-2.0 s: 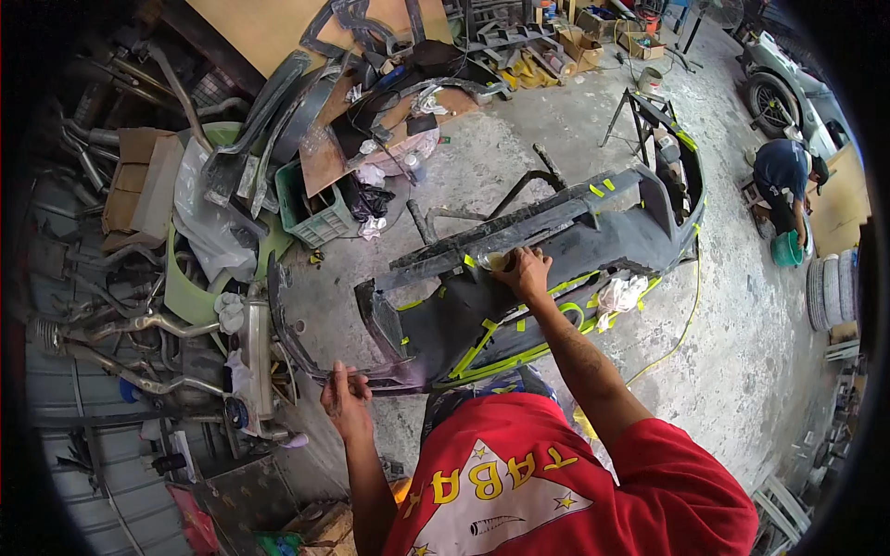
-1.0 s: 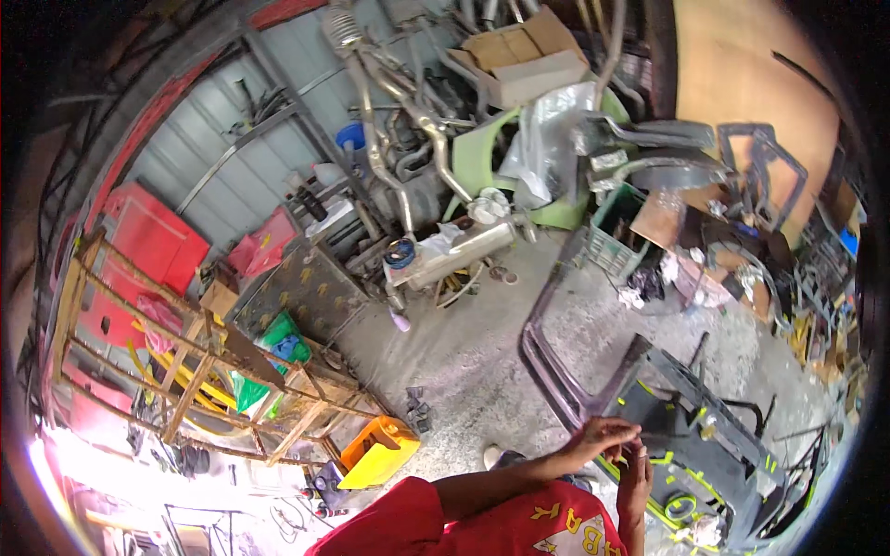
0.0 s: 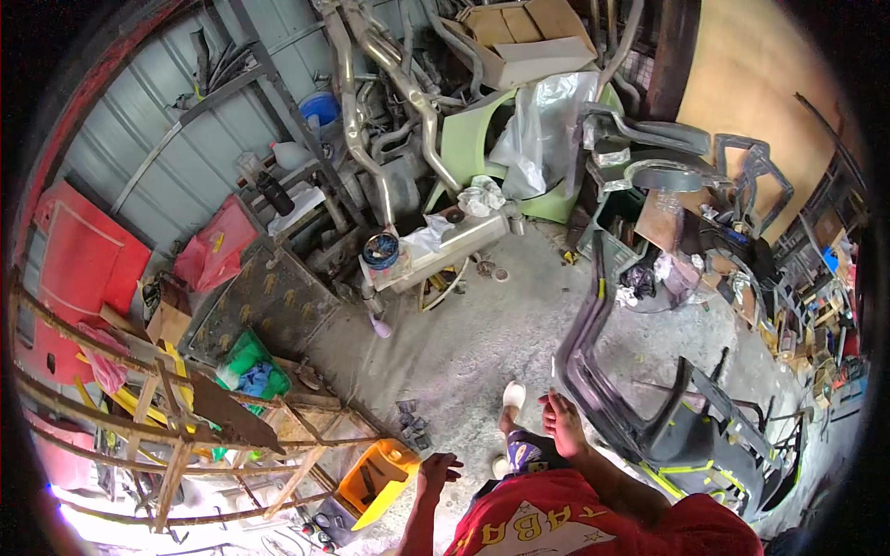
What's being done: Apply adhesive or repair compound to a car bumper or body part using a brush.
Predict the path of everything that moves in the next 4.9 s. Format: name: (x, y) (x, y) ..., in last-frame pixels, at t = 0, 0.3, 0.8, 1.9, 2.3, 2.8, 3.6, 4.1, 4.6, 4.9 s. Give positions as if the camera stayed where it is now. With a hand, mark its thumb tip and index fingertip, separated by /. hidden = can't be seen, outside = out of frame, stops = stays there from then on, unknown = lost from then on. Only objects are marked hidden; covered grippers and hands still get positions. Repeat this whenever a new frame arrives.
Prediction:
round blue tin lid: (381, 250) (381, 250) (381, 250) (382, 254) (386, 254) (410, 269) (403, 271) (400, 266) stops
small thin-bladed knife: (552, 381) (512, 312) (473, 249) (414, 257) (409, 262) (433, 276) (426, 278) stops
left hand: (452, 453)/(457, 456) (416, 430)/(421, 434) (373, 350)/(376, 355) (367, 258)/(368, 265) (370, 264)/(370, 268) (385, 256)/(386, 262) (395, 255)/(389, 258) (363, 248)/(363, 251) (389, 260)/(388, 262) (382, 249)/(380, 247)
right hand: (555, 390)/(544, 401) (511, 318)/(506, 332) (475, 245)/(481, 258) (401, 260)/(407, 262) (401, 260)/(404, 264) (427, 276)/(432, 278) (421, 277)/(425, 278) (418, 273)/(422, 273) stops

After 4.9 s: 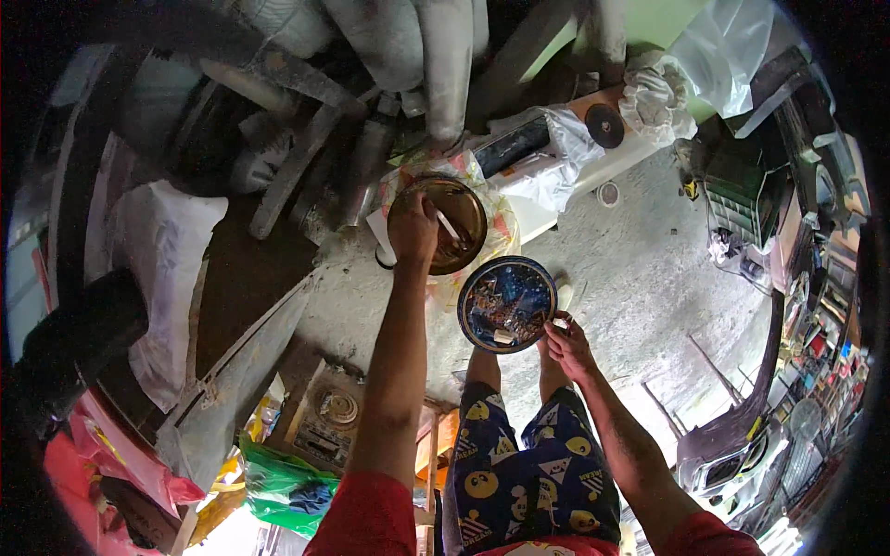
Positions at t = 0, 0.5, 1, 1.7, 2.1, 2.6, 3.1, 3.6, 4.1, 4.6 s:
round blue tin lid: (508, 304) (509, 313) (512, 315) (502, 317) (492, 317) (501, 313) (497, 315) (488, 285) (441, 232) (438, 226)
small thin-bladed knife: (560, 322) (562, 333) (566, 335) (559, 336) (551, 333) (560, 324) (558, 327) (553, 295) (511, 233) (506, 244)
small flat brush: (446, 227) (458, 224) (454, 229) (441, 231) (433, 232) (451, 231) (452, 232) (418, 196) (383, 241) (389, 239)
left hand: (432, 201)/(422, 189) (444, 216)/(441, 205) (424, 201)/(420, 193) (414, 205)/(419, 185) (413, 202)/(406, 197) (428, 220)/(425, 203) (431, 203)/(428, 201) (431, 194)/(422, 192) (371, 238)/(367, 226) (381, 237)/(378, 239)
right hand: (546, 322)/(557, 324) (545, 331)/(558, 336) (550, 337)/(553, 326) (541, 333)/(551, 334) (534, 332)/(538, 327) (541, 331)/(547, 327) (537, 331)/(550, 335) (535, 298)/(535, 293) (483, 250)/(484, 245) (470, 253)/(483, 234)

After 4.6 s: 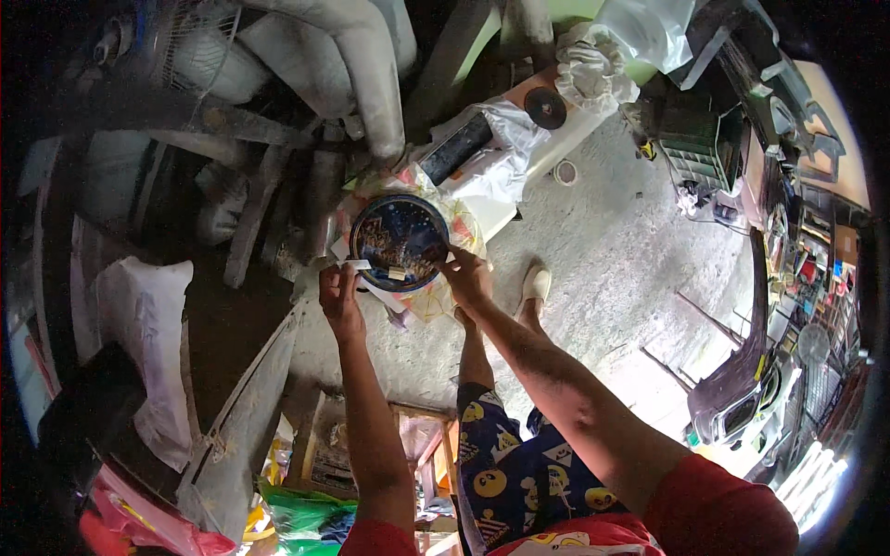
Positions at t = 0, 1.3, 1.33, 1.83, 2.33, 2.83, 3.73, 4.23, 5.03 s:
round blue tin lid: (399, 242) (428, 262) stops
small thin-bladed knife: (470, 245) (592, 398) (595, 399) (631, 438) (542, 488) (546, 504) (670, 507) (706, 502) (718, 509)
small flat brush: (355, 264) hidden hidden hidden hidden (637, 416) (666, 443) (698, 482) (715, 514)
left hand: (347, 264)/(345, 266) (521, 391)/(511, 390) (527, 398)/(517, 398) (568, 399)/(569, 390) (665, 373)/(667, 365) (626, 426)/(620, 424) (667, 448)/(663, 442) (699, 484)/(699, 478) (716, 516)/(717, 511)
right hand: (436, 261)/(446, 240) (585, 418)/(580, 411) (589, 418)/(583, 413) (620, 447)/(612, 446) (539, 490)/(530, 487) (552, 495)/(550, 489) (668, 510)/(671, 504) (703, 507)/(702, 501) (714, 515)/(711, 512)

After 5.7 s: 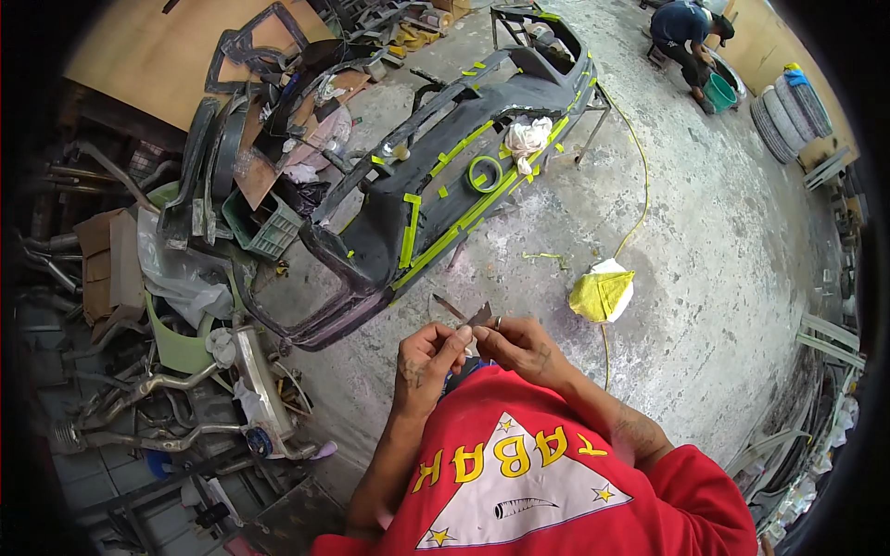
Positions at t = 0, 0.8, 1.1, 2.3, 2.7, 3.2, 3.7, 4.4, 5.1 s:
small thin-bladed knife: (453, 310) (467, 325) (472, 328) (480, 333) (484, 331) (494, 328) (500, 331) (506, 336) (527, 325)
small flat brush: (477, 318) (484, 327) (487, 325) (496, 330) (495, 325) (502, 327) (508, 330) (513, 333) (466, 325)
left hand: (466, 328)/(462, 343) (471, 339)/(469, 355) (472, 338)/(472, 355) (478, 342)/(476, 360) (479, 338)/(478, 355) unknown
right hand: (480, 332)/(478, 347) (489, 339)/(483, 345) (490, 337)/(494, 349) (492, 342)/(522, 357) (507, 341)/(507, 347) (507, 335)/(517, 346) (508, 339)/(523, 349) (515, 347)/(520, 350) (535, 329)/(540, 350)

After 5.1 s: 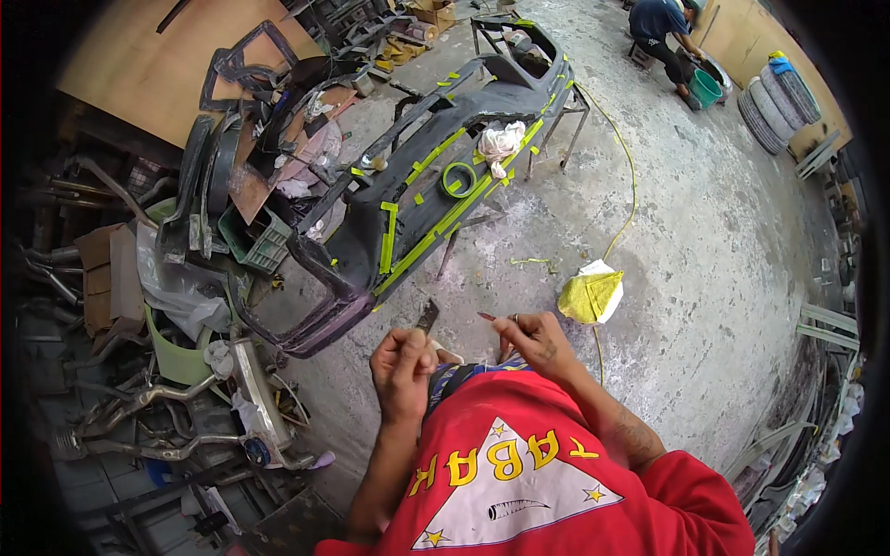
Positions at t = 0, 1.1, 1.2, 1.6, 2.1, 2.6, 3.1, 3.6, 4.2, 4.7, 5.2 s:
small thin-bladed knife: (491, 318) (469, 316) (468, 316) (468, 320) (471, 322) (473, 322) (475, 322) (478, 324) (483, 325) (491, 326) (492, 314)
small flat brush: (427, 318) (482, 320) (484, 322) (486, 324) (486, 322) (487, 320) (486, 320) (485, 319) (482, 318) (479, 318) (444, 321)
left hand: (425, 330)/(430, 343) (471, 330)/(468, 344) stops
right hand: (498, 322)/(507, 344) (489, 339)/(482, 343) (489, 338)/(485, 346) (489, 340)/(489, 349) (488, 337)/(482, 342) (490, 336)/(485, 339) (489, 334)/(488, 343) (488, 333)/(498, 345) (485, 332)/(508, 346) (485, 333)/(514, 345) (498, 330)/(501, 343)

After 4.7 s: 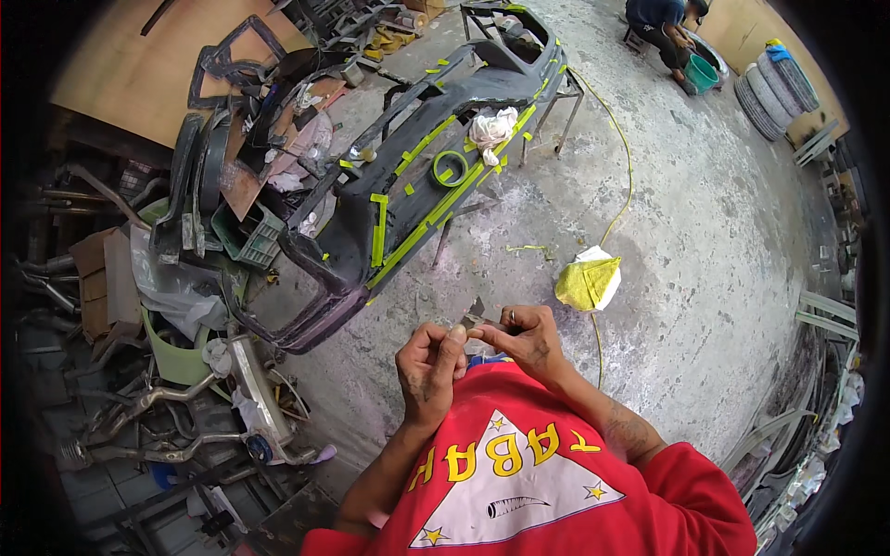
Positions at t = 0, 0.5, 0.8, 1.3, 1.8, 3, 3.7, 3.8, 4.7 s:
small thin-bladed knife: (484, 321) (485, 308) (478, 309) (475, 316) (479, 321) (491, 312) (489, 294) (465, 300) (324, 373)
small flat brush: (471, 314) (437, 316) (476, 312) (489, 319) (488, 321) (453, 299) (389, 347) (382, 355) (313, 389)
left hand: (456, 328)/(457, 346) (435, 315)/(436, 322) (459, 318)/(461, 330) (472, 326)/(471, 344) (469, 328)/(470, 348) (440, 312)/(448, 319) (382, 351)/(389, 359) (373, 360)/(382, 367) (307, 396)/(320, 397)
right hand: (478, 329)/(508, 340) (491, 325)/(496, 338) (488, 331)/(484, 339) (487, 334)/(488, 346) (486, 336)/(496, 347) (491, 335)/(504, 337) (484, 315)/(491, 319) (461, 323)/(470, 324) (320, 382)/(328, 387)

